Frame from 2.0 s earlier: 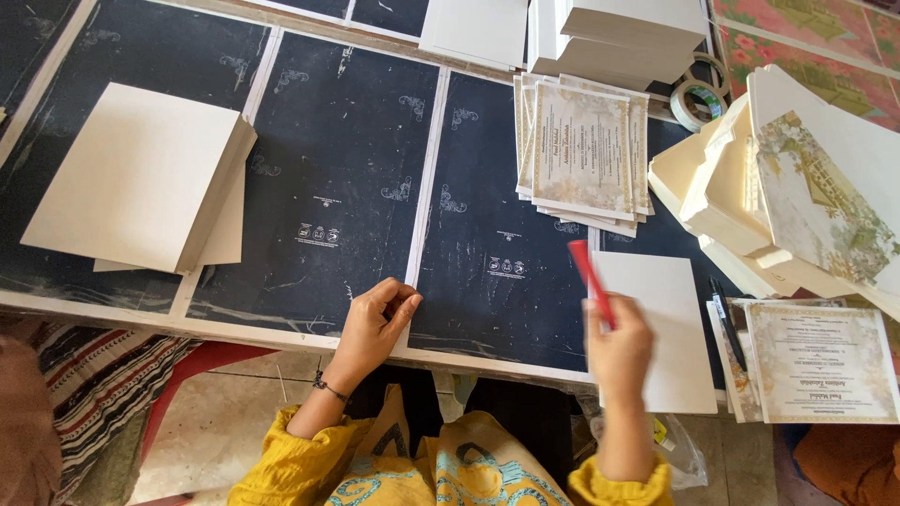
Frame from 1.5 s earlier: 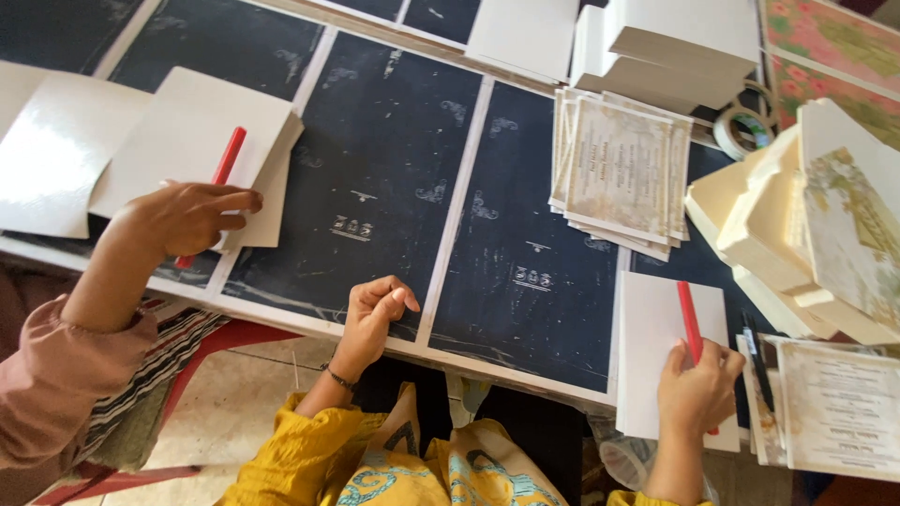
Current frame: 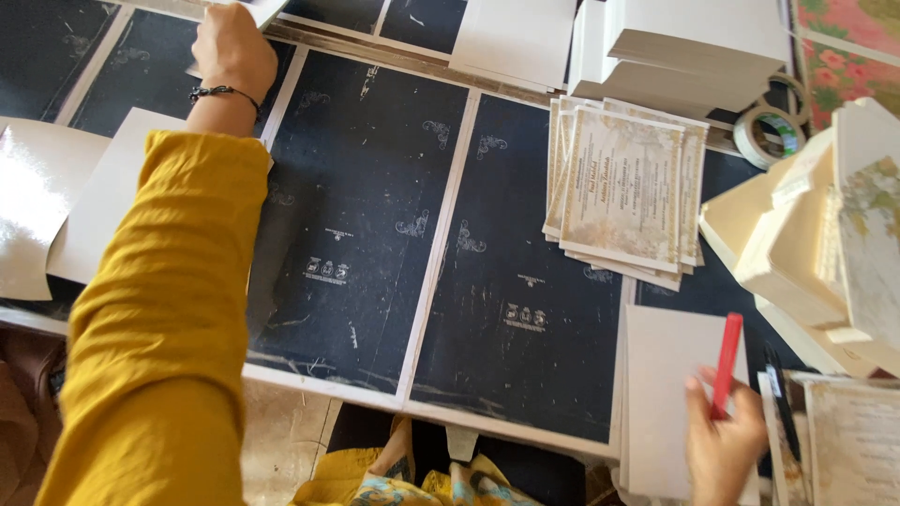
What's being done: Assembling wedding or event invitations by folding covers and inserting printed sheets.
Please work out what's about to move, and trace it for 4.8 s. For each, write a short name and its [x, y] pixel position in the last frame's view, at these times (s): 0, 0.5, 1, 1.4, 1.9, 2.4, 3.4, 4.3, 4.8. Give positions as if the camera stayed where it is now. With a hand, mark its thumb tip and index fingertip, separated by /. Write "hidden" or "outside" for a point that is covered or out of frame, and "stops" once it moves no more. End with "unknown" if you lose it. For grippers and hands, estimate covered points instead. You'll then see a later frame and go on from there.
red folding stick: [727, 368] [577, 375] [565, 424] [581, 452] [596, 399] [754, 418] [630, 408] [596, 368] [582, 369]
printed invitation cover: [262, 11] [471, 334] [455, 352] [466, 376] [459, 331] [448, 347] [428, 334] [449, 337] [449, 331]
white insert board: [682, 401] [682, 401] [682, 401] [682, 401] [682, 401] [683, 396] [532, 353] [517, 346] [517, 342]
left hand: [243, 42]/[239, 28] [355, 273]/[395, 246] [533, 437]/[504, 426] [519, 449]/[509, 438] [321, 362]/[321, 358] [289, 369]/[287, 370] [441, 413]/[447, 386] [434, 417]/[444, 393] [441, 471]/[461, 456]
right hand: [688, 381]/[702, 372] [600, 350]/[545, 335] [533, 419]/[531, 407] [530, 443]/[533, 434] [576, 424]/[584, 412] [700, 425]/[749, 435] [581, 405]/[603, 390] [560, 392]/[583, 384] [558, 393]/[579, 387]

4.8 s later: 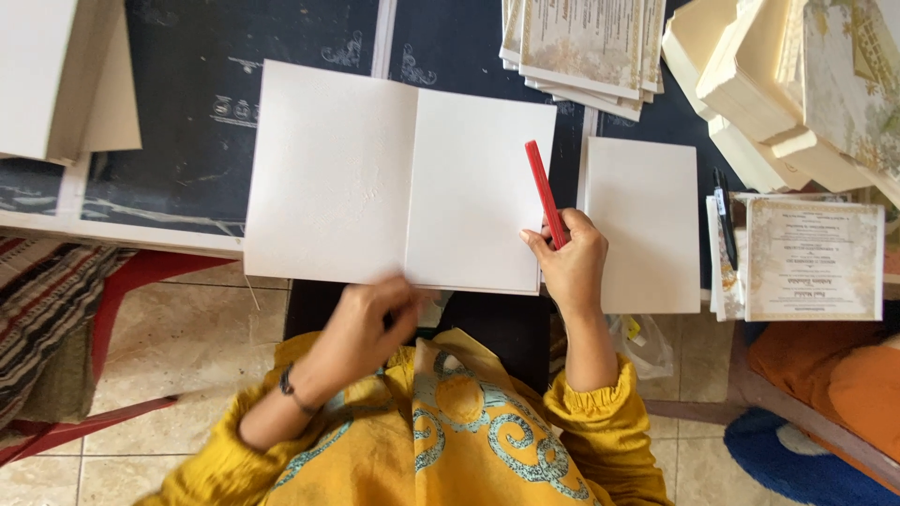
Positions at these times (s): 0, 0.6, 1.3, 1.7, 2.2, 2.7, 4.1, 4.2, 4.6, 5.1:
red folding stick: [547, 204] [532, 181] [498, 175] [437, 100] [492, 111] [527, 165] [580, 202] [560, 200] [536, 225] [541, 248]
printed invitation cover: [405, 183] [433, 179] [450, 181] [446, 190] [443, 189] [451, 184] [611, 6] stops
printed invitation cover: hidden outside outside outside outside outside outside outside [429, 159] [429, 188]
left hand: [414, 309]/[433, 294] [395, 227]/[407, 224] [462, 327]/[489, 293] [453, 322]/[488, 292] [454, 325]/[480, 294] [400, 271]/[394, 230] outside [322, 53]/[353, 38] [425, 206]/[427, 193] [488, 245]/[476, 246]
right hand: [523, 232]/[544, 222] [513, 209]/[520, 222] [517, 212]/[500, 177] [446, 119]/[426, 90] [502, 131]/[484, 102] [533, 187]/[535, 161] [575, 184]/[543, 182] [580, 168]/[523, 170] [530, 214]/[507, 209] [499, 251]/[498, 237]

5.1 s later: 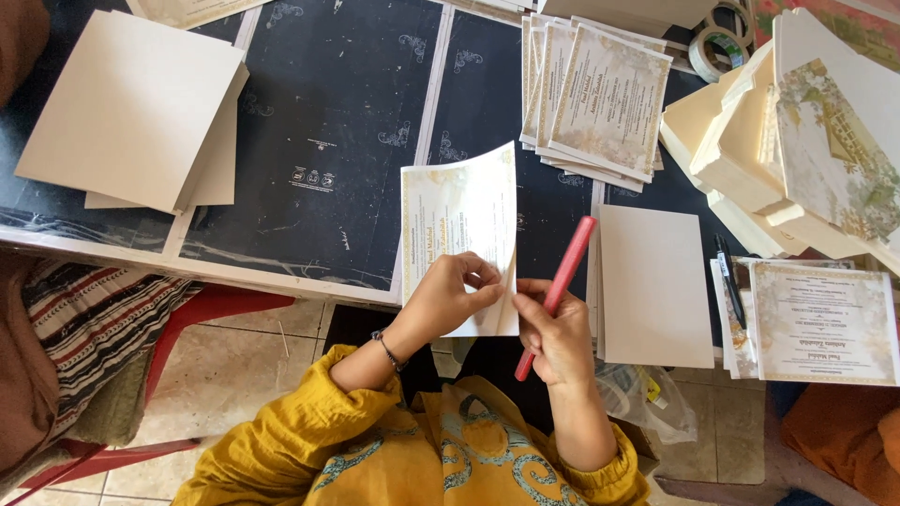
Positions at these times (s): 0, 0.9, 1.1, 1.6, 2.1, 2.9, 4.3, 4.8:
red folding stick: [554, 297] [727, 300] [730, 304] [668, 294] [579, 275] [560, 254] [565, 228] [468, 174]
printed invitation cover: [458, 242] [431, 235] [431, 235] [432, 228] [429, 240] [427, 233] [483, 240] [480, 244]
white insert board: [655, 285] [651, 285] [654, 284] [574, 248] [495, 244] [492, 243] hidden hidden
left hand: [507, 291]/[497, 292] [279, 257]/[277, 254] [284, 246]/[278, 239] [434, 283]/[436, 254] [419, 302]/[423, 269] [420, 298]/[430, 278] [494, 358]/[525, 327] [494, 367]/[525, 337]
right hand: [517, 298]/[516, 286] [671, 304]/[705, 314] [680, 311]/[713, 320] [619, 302]/[642, 288] [540, 278]/[558, 266] [526, 285]/[550, 271] [567, 250]/[560, 218] [480, 189]/[455, 166]

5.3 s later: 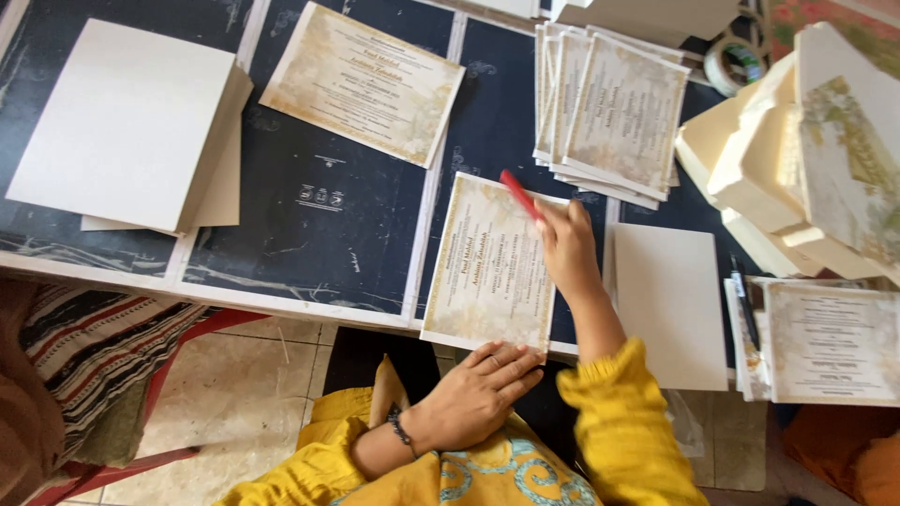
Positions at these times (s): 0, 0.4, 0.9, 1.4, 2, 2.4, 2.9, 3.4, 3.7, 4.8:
red folding stick: [530, 205] [520, 255] [590, 285] [697, 252] [672, 307] [598, 301] [619, 273] [629, 242] [746, 315] [618, 299]
printed invitation cover: [494, 264] [503, 265] [492, 261] [601, 183] [621, 120] stops
printed invitation cover: [363, 83] [363, 83] [363, 83] [363, 83] [364, 82] [393, 125] [510, 249] [451, 255] stops
white insert board: [669, 306] [669, 306] [669, 306] [669, 306] [669, 306] [669, 306] [669, 306] [669, 306] [683, 311] [521, 300]
left hand: [514, 396]/[543, 369] [466, 287]/[467, 257] [525, 361]/[539, 310] [433, 223]/[436, 204] [394, 153]/[394, 151] [428, 146]/[422, 143] [445, 187]/[443, 187] [329, 171]/[328, 173] [324, 199]/[327, 184] [441, 323]/[447, 296]
right hand: [545, 229]/[530, 204] [531, 283]/[521, 261] [562, 299]/[571, 302] [646, 253]/[664, 253] [644, 298]/[646, 282] [569, 300]/[569, 280] [582, 285]/[590, 276] [603, 257]/[619, 246] [691, 317]/[732, 337] [575, 305]/[593, 290]

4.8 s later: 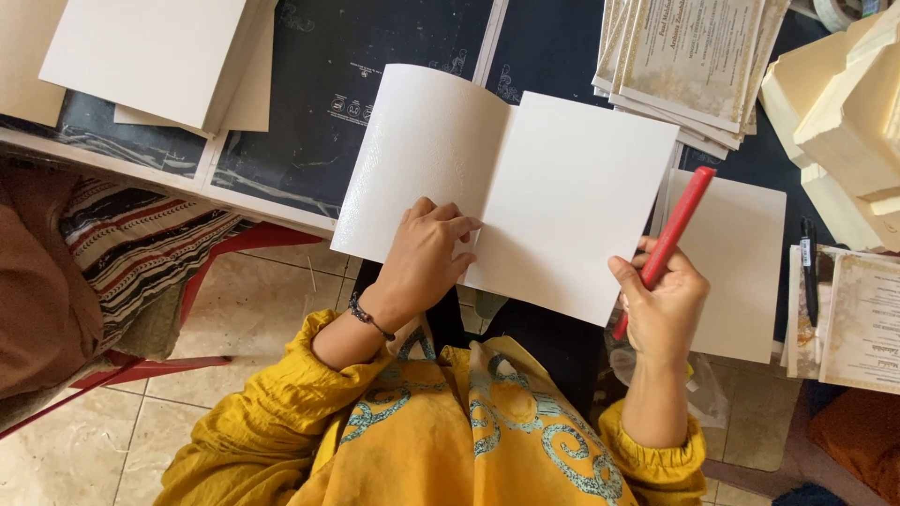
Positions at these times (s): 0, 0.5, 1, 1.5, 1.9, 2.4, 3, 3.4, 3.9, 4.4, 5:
red folding stick: [664, 253] [643, 241] [618, 230] [595, 214] [600, 233] [504, 256] [489, 251] [510, 214] [607, 179] [707, 201] [644, 153]
printed invitation cover: [481, 190] [482, 194] [484, 186] [455, 174] [531, 183] [527, 180] [520, 181] [529, 172] [522, 187] [622, 120] [704, 30]
white insert board: [571, 208] [552, 204] [564, 204] [548, 192] hidden hidden hidden hidden hidden hidden hidden
left hand: [468, 258]/[477, 231] [464, 262]/[473, 231] [479, 272]/[496, 264] [397, 255]/[409, 227] [533, 284]/[552, 232] [520, 327]/[537, 317] [518, 327]/[526, 320] [479, 279]/[491, 243] [469, 270]/[459, 214] [459, 238]/[450, 212] [454, 225]/[449, 212]
right hand: [614, 255]/[637, 241] [597, 251]/[622, 240] [584, 254]/[608, 247] [572, 241]/[591, 238] [564, 261]/[594, 248] [511, 257]/[499, 252] [501, 240]/[469, 215] [511, 216]/[487, 187] [602, 191]/[605, 179] [655, 202]/[690, 187] [619, 162]/[634, 160]

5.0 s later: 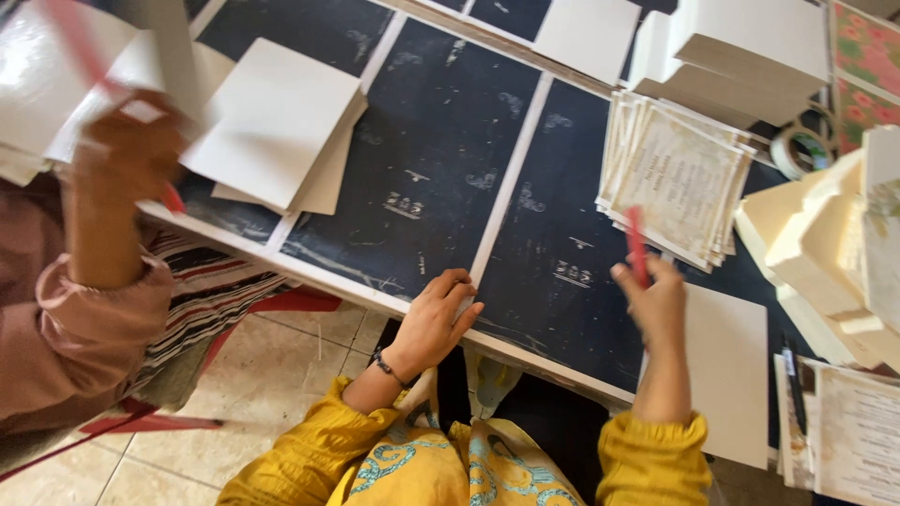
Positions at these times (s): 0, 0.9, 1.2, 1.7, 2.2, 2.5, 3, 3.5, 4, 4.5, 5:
red folding stick: [638, 260] [597, 319] stops
left hand: [480, 306]/[474, 294] [488, 276]/[472, 281] [489, 277]/[474, 282] [488, 276]/[475, 282] [486, 277]/[475, 281] [486, 276]/[475, 281] [486, 276]/[476, 279] [486, 276]/[476, 279] [484, 273]/[475, 276] [454, 172]/[442, 168] [444, 160]/[436, 138]
right hand: [618, 266]/[630, 265] [575, 307]/[598, 295] stops

